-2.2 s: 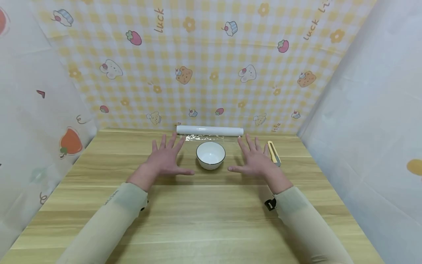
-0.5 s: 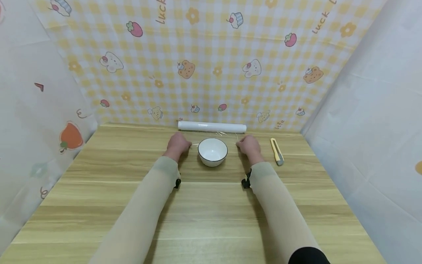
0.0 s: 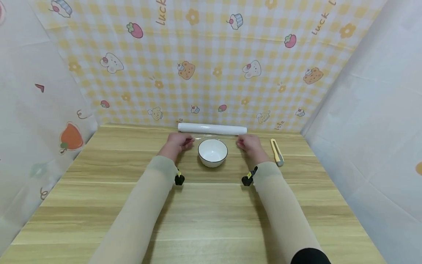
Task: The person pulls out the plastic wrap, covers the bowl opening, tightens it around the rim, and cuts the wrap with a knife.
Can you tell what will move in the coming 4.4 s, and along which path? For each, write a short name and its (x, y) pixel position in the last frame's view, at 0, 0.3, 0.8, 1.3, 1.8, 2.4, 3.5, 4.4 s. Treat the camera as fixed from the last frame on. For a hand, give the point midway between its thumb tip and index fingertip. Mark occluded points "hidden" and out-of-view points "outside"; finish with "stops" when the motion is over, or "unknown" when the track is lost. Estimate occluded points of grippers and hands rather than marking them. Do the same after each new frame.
white plastic wrap roll: (212, 129) (212, 129) (212, 131) (211, 130) (211, 130) (212, 131) (211, 135) (212, 138)
left hand: (190, 137) (188, 132) (185, 124) (184, 117) (184, 112) (186, 107) (183, 109) (180, 133)
right hand: (236, 139) (236, 132) (237, 126) (240, 119) (241, 114) (246, 112) (249, 117) (251, 141)

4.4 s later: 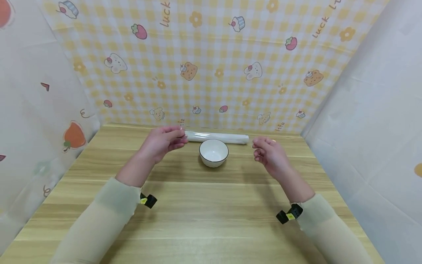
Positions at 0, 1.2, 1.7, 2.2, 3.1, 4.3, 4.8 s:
left hand: (182, 132) (179, 174) (177, 177) (187, 170) (194, 154) (197, 147) (202, 154)
right hand: (252, 142) (241, 184) (241, 192) (236, 176) (228, 158) (226, 149) (222, 156)

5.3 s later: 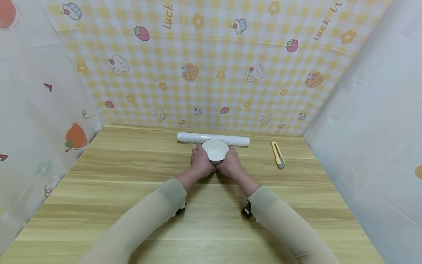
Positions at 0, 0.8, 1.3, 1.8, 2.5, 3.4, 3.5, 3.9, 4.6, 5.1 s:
white plastic wrap roll: (214, 138) (214, 138) (214, 138) (214, 138) (214, 138) (214, 138) (214, 138) (216, 139) (219, 140) (224, 142)
right hand: (220, 158) (225, 156) (226, 154) (225, 156) (224, 158) (227, 160) (232, 157) (234, 135) (233, 139) (237, 146)

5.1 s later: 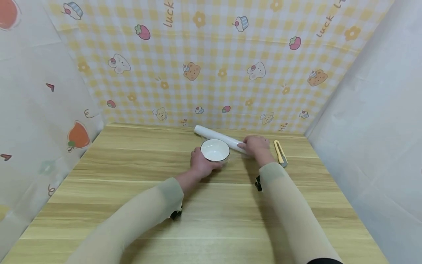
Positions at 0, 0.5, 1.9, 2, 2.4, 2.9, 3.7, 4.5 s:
white plastic wrap roll: (226, 141) (230, 144) (234, 150) (234, 150) (236, 152) (237, 154) (237, 156) (243, 156)
white bowl with dark rim: (215, 153) (213, 151) (211, 150) (211, 149) (210, 149) stops
left hand: (209, 157) (206, 155) (206, 150) stops
right hand: (239, 145) (241, 152) (239, 160) (239, 161) (239, 165) (238, 166) (232, 149) (237, 153)

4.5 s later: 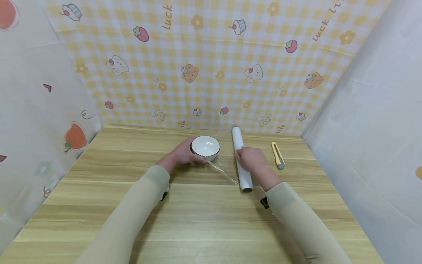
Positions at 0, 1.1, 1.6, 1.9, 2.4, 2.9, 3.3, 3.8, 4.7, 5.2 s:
white plastic wrap roll: (241, 157) (246, 158) (248, 158) (250, 158) (255, 158) (259, 159) (261, 159) (262, 159) (261, 159) (256, 159)
yellow utility knife: (278, 155) (278, 155) (278, 155) (278, 155) (278, 155) (278, 155) (278, 155) (278, 155) (278, 155) (269, 152)
right hand: (234, 154) (240, 152) (243, 152) (248, 151) (253, 155) (255, 156) (260, 159) (261, 160) (263, 154) (277, 157)

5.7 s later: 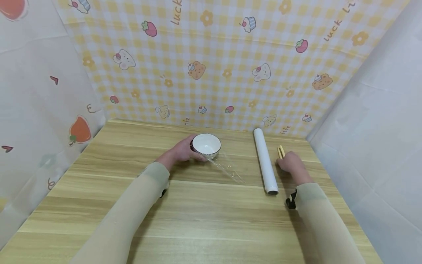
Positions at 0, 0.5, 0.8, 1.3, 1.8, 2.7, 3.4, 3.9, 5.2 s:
yellow utility knife: (283, 156) (286, 145) (286, 145) (282, 144) (287, 141) (282, 141) (286, 140) (283, 141) (281, 141)
right hand: (281, 163) (284, 144) (281, 149) (278, 148) (281, 145) (280, 144) (283, 142) (281, 142) (279, 141)

